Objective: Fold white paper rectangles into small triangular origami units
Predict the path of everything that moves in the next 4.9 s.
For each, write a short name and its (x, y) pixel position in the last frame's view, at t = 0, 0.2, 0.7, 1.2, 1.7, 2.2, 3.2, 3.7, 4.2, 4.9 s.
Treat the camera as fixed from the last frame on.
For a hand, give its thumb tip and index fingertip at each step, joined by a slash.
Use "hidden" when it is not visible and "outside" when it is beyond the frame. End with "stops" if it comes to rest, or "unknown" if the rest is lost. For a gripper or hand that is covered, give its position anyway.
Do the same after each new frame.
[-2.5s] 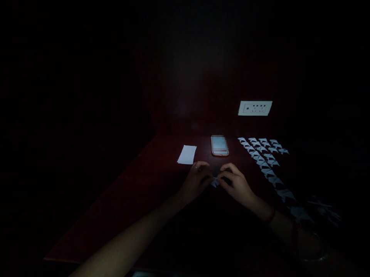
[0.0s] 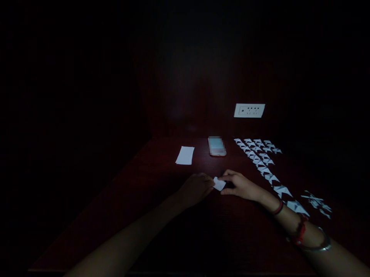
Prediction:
left hand: (215, 190)/(218, 187) (214, 188)/(217, 187) (214, 190)/(216, 187) (213, 189)/(218, 186) (213, 191)/(220, 186) (213, 190)/(215, 185) (207, 191)/(221, 187) (207, 190)/(221, 187) (211, 193)/(222, 188) (211, 191)/(223, 186)
right hand: (223, 193)/(217, 183) (223, 187)/(217, 185) (225, 180)/(223, 182) (226, 193)/(220, 192) (224, 188)/(217, 185) (226, 182)/(222, 178) (224, 181)/(222, 183) stops

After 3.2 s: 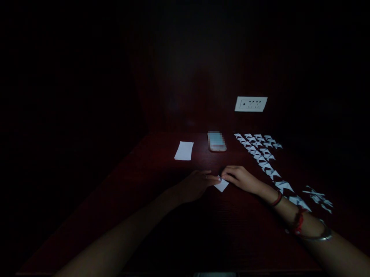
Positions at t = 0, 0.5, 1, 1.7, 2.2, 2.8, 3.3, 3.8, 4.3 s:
right hand: (224, 177)/(222, 179) (223, 177)/(222, 179) (223, 176)/(224, 179) (222, 176)/(223, 178) (221, 175)/(223, 177) (226, 183)/(220, 185) (226, 187)/(217, 188) (230, 185)/(225, 189) (225, 179)/(218, 175)

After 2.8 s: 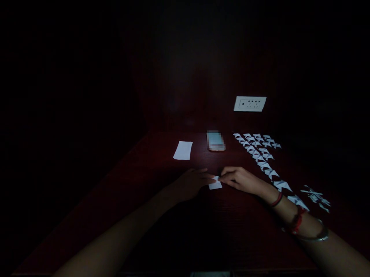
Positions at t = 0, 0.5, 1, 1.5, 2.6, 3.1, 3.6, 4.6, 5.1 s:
left hand: (199, 185)/(216, 182) (199, 187)/(216, 183) (204, 185)/(216, 184) (207, 187)/(219, 182) stops
right hand: (225, 183)/(219, 184) (225, 187)/(216, 188) (229, 184)/(224, 189) (224, 179)/(217, 175) (222, 181)/(217, 181) (225, 181)/(220, 182) (225, 184)/(221, 185) (225, 185)/(220, 187) (226, 187)/(223, 190)

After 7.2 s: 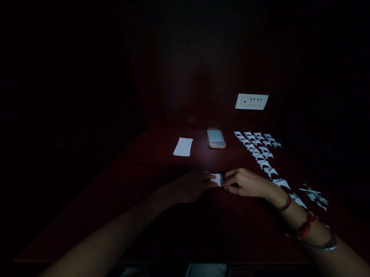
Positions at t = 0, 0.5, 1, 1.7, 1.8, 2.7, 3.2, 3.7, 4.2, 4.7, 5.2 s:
left hand: (203, 191)/(219, 186) (202, 196)/(220, 188) (196, 200)/(218, 191) (205, 194)/(220, 186) (205, 197)/(219, 187) (206, 188)/(219, 185) (206, 187)/(224, 179) (204, 188)/(220, 186) (208, 190)/(222, 186) stops
right hand: (228, 188)/(224, 191) (227, 185)/(219, 186) (225, 189)/(219, 189) (229, 187)/(221, 186) (229, 187)/(224, 187) (227, 181)/(219, 176) (228, 184)/(222, 182) (223, 174)/(221, 177) (223, 173)/(222, 175) (223, 172)/(222, 175) (225, 176)/(222, 178)

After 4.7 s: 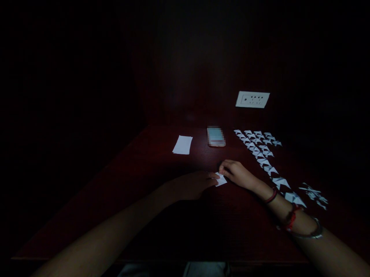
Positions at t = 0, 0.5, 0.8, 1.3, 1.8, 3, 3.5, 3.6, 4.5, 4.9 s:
left hand: (204, 189)/(221, 184) (206, 190)/(219, 184) (203, 185)/(217, 182) (204, 184)/(218, 181) (203, 185)/(216, 183) (204, 183)/(214, 181) (213, 186)/(215, 181) (213, 187)/(215, 180) (211, 188)/(218, 180) (209, 186)/(218, 181)
right hand: (221, 171)/(221, 174) (223, 174)/(220, 177) (225, 179)/(216, 180) (227, 178)/(221, 181) (227, 180)/(216, 180) (229, 179)/(219, 179) (226, 179)/(220, 181) (225, 177)/(218, 177) (223, 174)/(216, 165) (223, 175)/(220, 173)

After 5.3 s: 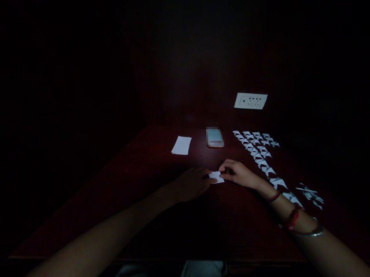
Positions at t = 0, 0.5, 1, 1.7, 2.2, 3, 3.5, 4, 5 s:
right hand: (222, 176)/(220, 174) (223, 171)/(221, 173) (223, 172)/(221, 174) (222, 171)/(221, 173) (223, 178)/(217, 174) (226, 183)/(223, 186) (227, 184)/(224, 188) (226, 182)/(219, 183) (229, 182)/(220, 186)

